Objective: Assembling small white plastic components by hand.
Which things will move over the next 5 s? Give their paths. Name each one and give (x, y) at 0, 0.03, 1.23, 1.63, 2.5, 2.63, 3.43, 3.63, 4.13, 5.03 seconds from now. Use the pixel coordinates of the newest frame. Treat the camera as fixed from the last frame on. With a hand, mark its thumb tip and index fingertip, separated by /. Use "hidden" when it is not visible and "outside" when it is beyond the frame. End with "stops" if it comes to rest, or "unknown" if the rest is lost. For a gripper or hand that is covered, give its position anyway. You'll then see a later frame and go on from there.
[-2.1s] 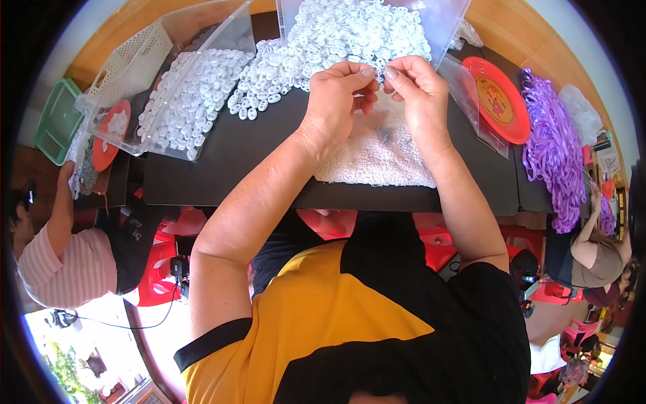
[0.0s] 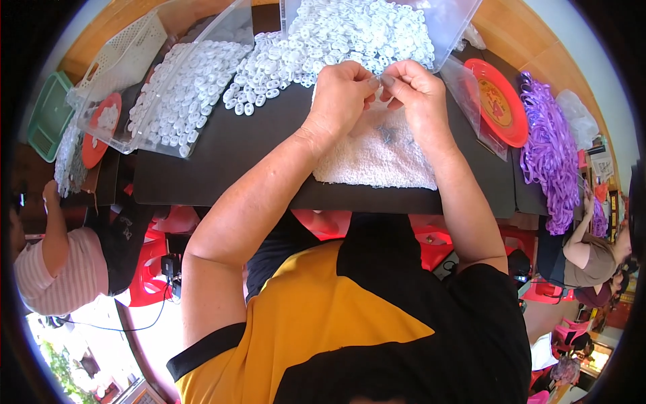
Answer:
small white plastic base: (378, 81) (379, 80) hidden hidden hidden (384, 77) (390, 72) (391, 79) (391, 81) (391, 84)
left hand: (378, 81)/(375, 87) (377, 82)/(374, 88) (369, 71)/(368, 76) (379, 74)/(376, 81) (381, 75)/(380, 82) (381, 78)/(380, 83) (392, 77)/(386, 75) (401, 85)/(395, 71) (403, 88)/(397, 75) (406, 91)/(396, 80)
right hand: (385, 79)/(384, 77) (383, 81)/(382, 78) (404, 72)/(409, 67) (409, 99)/(410, 97) (402, 68)/(394, 69) (397, 71)/(390, 72) (408, 67)/(398, 74) (408, 70)/(400, 80) (408, 73)/(399, 92) (407, 79)/(402, 99)

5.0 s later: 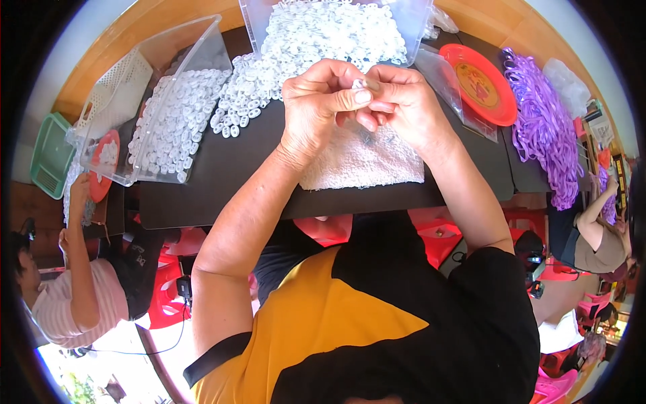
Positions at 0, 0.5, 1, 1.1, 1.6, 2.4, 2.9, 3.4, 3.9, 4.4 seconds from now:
small white oval plastic piece: (360, 85) (366, 88) (363, 86) (362, 84) (366, 69) (358, 81) (373, 69) (370, 70) (364, 75) (368, 63)
left hand: (371, 91)/(362, 81) (375, 99)/(365, 82) (373, 93)/(363, 81) (365, 92)/(357, 80) (357, 72)/(359, 70) (349, 81)/(353, 83) (345, 70)/(346, 76) (356, 75)/(357, 82) (357, 75)/(358, 82) (351, 72)/(352, 79)
right hand: (371, 78)/(371, 99) (375, 79)/(372, 96) (379, 84)/(370, 102) (372, 79)/(367, 96) (375, 68)/(370, 76) (362, 77)/(361, 78) (379, 64)/(377, 67) (381, 66)/(379, 62) (374, 75)/(376, 71) (376, 68)/(373, 57)

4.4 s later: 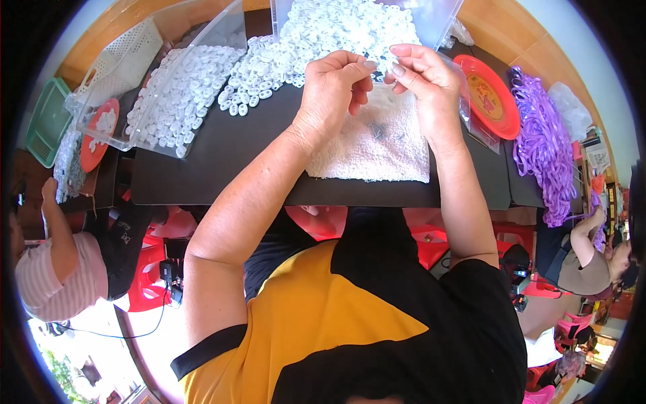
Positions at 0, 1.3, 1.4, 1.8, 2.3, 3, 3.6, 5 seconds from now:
small white oval plastic piece: (389, 60) (388, 66) (388, 66) (386, 66) (384, 69) (388, 67) (386, 77) (388, 65)
small white plastic base: hidden (381, 66) (381, 66) hidden hidden hidden (380, 79) hidden
left hand: (371, 66)/(370, 73) (379, 70)/(378, 76) (378, 69)/(377, 76) (379, 69)/(379, 76) (379, 74)/(377, 81) (384, 72)/(380, 81) (398, 94)/(392, 71) (379, 75)/(376, 71)
right hand: (396, 66)/(394, 55) (399, 64)/(391, 62) (398, 64)/(390, 64) (395, 64)/(388, 68) (394, 66)/(387, 74) (396, 65)/(392, 75) (397, 72)/(389, 86) (396, 67)/(391, 77)

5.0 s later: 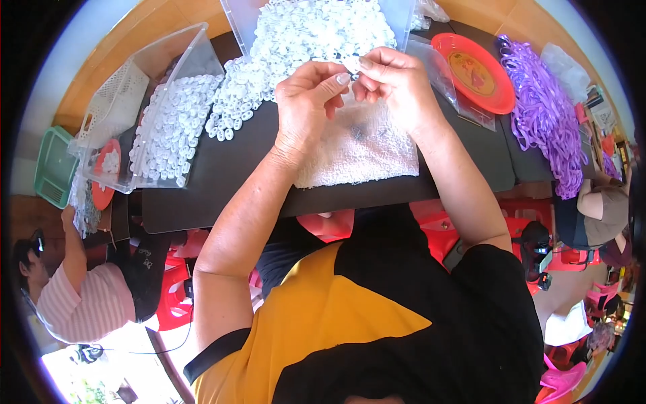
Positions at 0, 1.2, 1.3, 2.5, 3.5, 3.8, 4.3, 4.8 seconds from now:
small white oval plastic piece: (352, 64) (346, 76) (347, 77) (368, 102) stops
small white oval plastic piece: hidden hidden hidden hidden (305, 80) (329, 71) (339, 59) (337, 64)
left hand: (347, 75)/(345, 71) (335, 81)/(341, 84) (333, 80)/(339, 83) (318, 68)/(321, 74) (300, 56)/(307, 55) (305, 53)/(313, 54) (322, 62)/(326, 65) unknown
right hand: (362, 63)/(360, 74) (355, 72)/(351, 71) (359, 68)/(355, 68) (343, 37)/(344, 31) (317, 94)/(317, 92) (329, 73)/(332, 78) (345, 54)/(347, 64) (342, 57)/(345, 67)

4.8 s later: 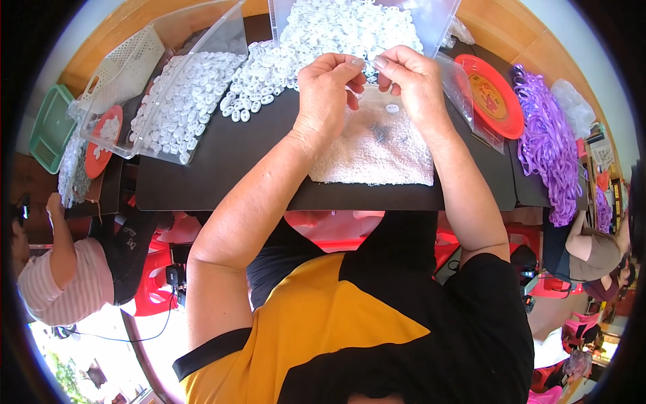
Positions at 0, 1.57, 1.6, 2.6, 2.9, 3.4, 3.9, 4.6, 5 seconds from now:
small white oval plastic piece: (370, 66) (383, 72) (383, 71) (377, 75) (379, 73) (378, 74) (379, 77) (380, 72) (378, 78)
right hand: (378, 60)/(378, 70) (394, 66)/(385, 75) (394, 66)/(385, 74) (388, 68)/(381, 80) (391, 67)/(386, 80) (391, 68)/(388, 84) (391, 69)/(384, 84) (393, 68)/(387, 80) (386, 71)/(385, 85)

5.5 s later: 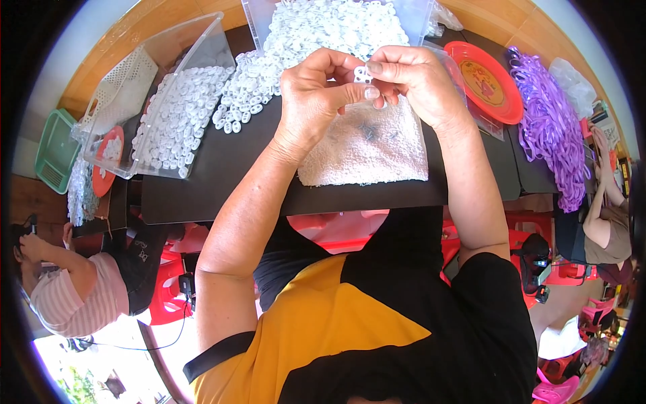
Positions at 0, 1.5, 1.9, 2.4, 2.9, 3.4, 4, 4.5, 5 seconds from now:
small white oval plastic piece: (362, 75) (360, 83) (356, 84) (175, 25) hidden hidden hidden hidden hidden
small white plastic base: (359, 78) (358, 84) (354, 85) (175, 25) hidden hidden hidden hidden hidden
small white oval plastic piece: hidden hidden hidden hidden hidden hidden hidden (445, 27) (421, 33)
left hand: (371, 89)/(360, 68) (377, 100)/(358, 80) (373, 95)/(358, 81) (180, 32)/(178, 31) (225, 56)/(218, 51) (344, 82)/(343, 96) (372, 67)/(374, 72) (410, 106)/(412, 97) (403, 49)/(405, 53)
right hand: (372, 65)/(372, 80) (369, 76)/(370, 93) (366, 76)/(365, 92) (380, 64)/(382, 72) (353, 91)/(348, 90) (356, 82)/(352, 79) (398, 39)/(395, 36) (444, 23)/(443, 28) (419, 34)/(417, 33)

